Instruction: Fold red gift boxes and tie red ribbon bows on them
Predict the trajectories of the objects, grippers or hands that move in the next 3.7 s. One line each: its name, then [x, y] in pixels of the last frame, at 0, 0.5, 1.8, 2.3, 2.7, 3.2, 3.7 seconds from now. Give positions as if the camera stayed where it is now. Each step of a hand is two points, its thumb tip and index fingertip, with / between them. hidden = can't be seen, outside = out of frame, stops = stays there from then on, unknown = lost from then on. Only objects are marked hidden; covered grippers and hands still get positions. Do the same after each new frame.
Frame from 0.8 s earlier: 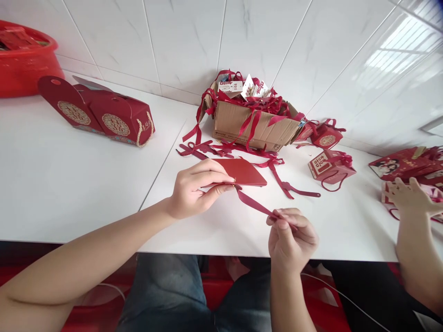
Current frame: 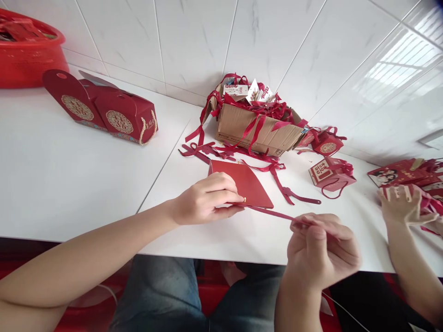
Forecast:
red gift box with gold stud: [240, 184] [236, 181] [229, 175] [227, 175] [227, 173] stops
dark red handle strap: [271, 213] [264, 194] [262, 201] [258, 210] [257, 209] [257, 206] [256, 203]
left hand: [243, 208]/[245, 205] [240, 209]/[241, 206] [239, 203]/[244, 201] [239, 202]/[239, 196] stops
right hand: [310, 225]/[314, 226] [282, 170]/[297, 172] [253, 195]/[249, 188] [254, 204]/[245, 204] [257, 212]/[245, 201] [240, 210]/[243, 195] [239, 202]/[244, 196]

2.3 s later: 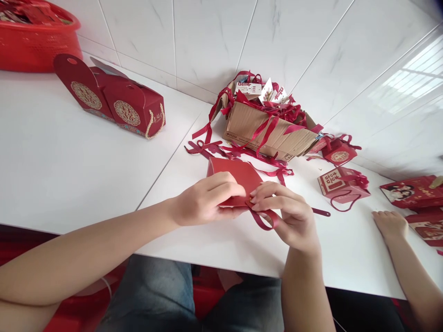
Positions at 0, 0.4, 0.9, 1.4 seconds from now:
dark red handle strap: [267, 221] [266, 219] [265, 216] [264, 212]
right hand: [263, 212]/[253, 213] [264, 222]/[253, 210] [246, 217]/[251, 202] [245, 208]/[251, 203]

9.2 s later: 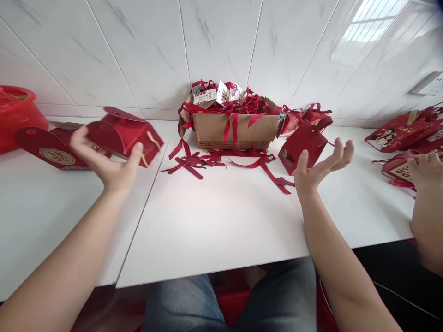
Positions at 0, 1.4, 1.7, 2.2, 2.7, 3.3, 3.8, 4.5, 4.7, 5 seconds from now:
red satin ribbon: [262, 162] [258, 168] [261, 176] [252, 185] stops
right hand: [301, 154]/[330, 140] [253, 170]/[251, 173] [264, 162]/[268, 168] [254, 178]/[256, 183] [255, 177]/[258, 182] [253, 176]/[254, 179] [248, 180]/[255, 182] [241, 190]/[238, 184] [242, 187]/[240, 185] [238, 188]/[239, 187]

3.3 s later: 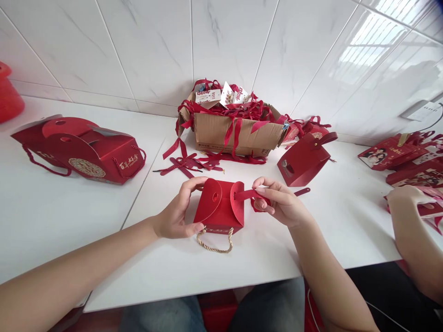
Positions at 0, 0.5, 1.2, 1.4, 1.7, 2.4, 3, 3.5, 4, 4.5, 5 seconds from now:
red gift box with gold rope handles: [221, 206] [221, 206] [220, 207] [221, 207] [221, 207] [221, 209] [221, 211] [222, 223] [231, 230] [233, 238] [239, 239]
red satin ribbon: [252, 196] [251, 197] [252, 200] [252, 200] [252, 199] [253, 201] [255, 197] [249, 221] [247, 219] [245, 217] [244, 211]
left hand: [204, 227]/[208, 180] [205, 227]/[209, 180] [204, 227]/[208, 181] [205, 229]/[209, 181] [206, 230]/[210, 181] [204, 231]/[210, 182] [205, 234]/[211, 184] [206, 217]/[219, 195] [213, 194]/[214, 193] [218, 192]/[221, 196] [239, 183]/[231, 193]
right hand: [256, 188]/[256, 191] [251, 193]/[257, 195] [242, 202]/[239, 195] [243, 199]/[241, 197] [239, 200]/[240, 199] [239, 202]/[237, 203] [246, 202]/[240, 184] [253, 225]/[245, 221] [253, 223]/[238, 205] [250, 224]/[235, 203] [253, 222]/[243, 197]

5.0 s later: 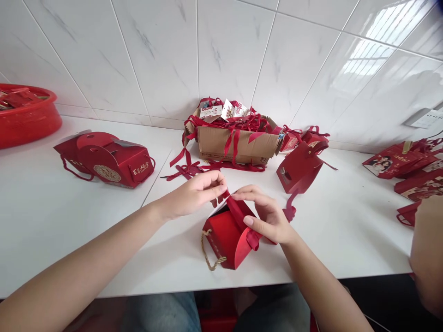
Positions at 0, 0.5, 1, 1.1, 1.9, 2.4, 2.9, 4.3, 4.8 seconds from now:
red gift box with gold rope handles: [230, 235] [230, 227] [228, 222] [228, 223] [230, 224] [229, 224] [229, 225] [226, 224] [221, 210]
red satin ribbon: [237, 212] [229, 168] [235, 161] [234, 162] [225, 210] [229, 205] [226, 203] [233, 170] [236, 167]
left hand: [231, 186]/[225, 195] [207, 113]/[207, 124] [213, 110]/[211, 115] [218, 115]/[216, 120] [216, 214]/[201, 207] [209, 201]/[201, 205] [217, 163]/[215, 163] [232, 149]/[230, 153] [229, 177]/[223, 180]
right hand: [243, 221]/[234, 197] [238, 215]/[233, 196] [242, 204]/[236, 198] [240, 206]/[235, 201] [249, 206]/[247, 205] [254, 201]/[253, 201] [261, 195]/[257, 198] [236, 150]/[235, 170] [241, 138]/[233, 154]

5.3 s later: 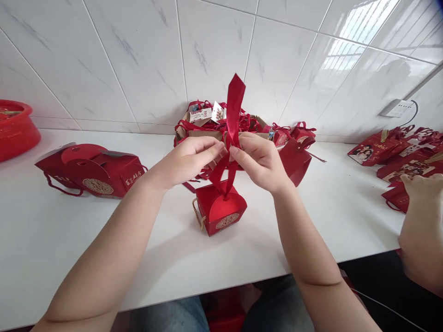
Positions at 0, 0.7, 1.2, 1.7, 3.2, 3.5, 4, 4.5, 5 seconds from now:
red satin ribbon: [229, 155] [228, 164] [226, 165] [219, 184] [218, 194] [217, 192] [219, 197] stops
left hand: [230, 144]/[227, 160] [216, 141]/[212, 149] [218, 135]/[215, 152] unknown
right hand: [230, 148]/[242, 166] [232, 153]/[223, 161] [229, 165]/[219, 172] [262, 194]/[263, 205] [231, 194]/[231, 197] [234, 195]/[230, 196] [239, 199]/[245, 192] [237, 196]/[245, 189] [243, 202]/[251, 203]

